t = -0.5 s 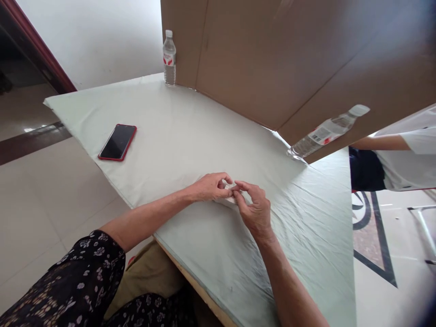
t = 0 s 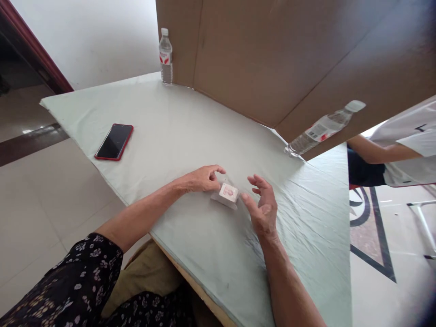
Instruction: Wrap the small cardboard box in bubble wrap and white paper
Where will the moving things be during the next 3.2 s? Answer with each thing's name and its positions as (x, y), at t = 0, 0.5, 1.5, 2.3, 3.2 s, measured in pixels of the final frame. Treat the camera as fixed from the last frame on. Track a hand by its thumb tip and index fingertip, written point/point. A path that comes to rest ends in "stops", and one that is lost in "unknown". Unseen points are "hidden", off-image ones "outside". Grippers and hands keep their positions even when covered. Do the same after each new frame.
translucent bubble wrap sheet: (224, 197) (233, 193) (224, 189) (232, 180) (232, 181)
left hand: (221, 188)/(226, 175) (226, 195)/(231, 168) (220, 192)/(230, 169) (222, 194)/(231, 166) (223, 184)/(230, 174)
right hand: (242, 194)/(252, 177) (227, 197)/(242, 176) (232, 186)/(228, 185) (245, 163)/(242, 165) (234, 179)/(244, 188)

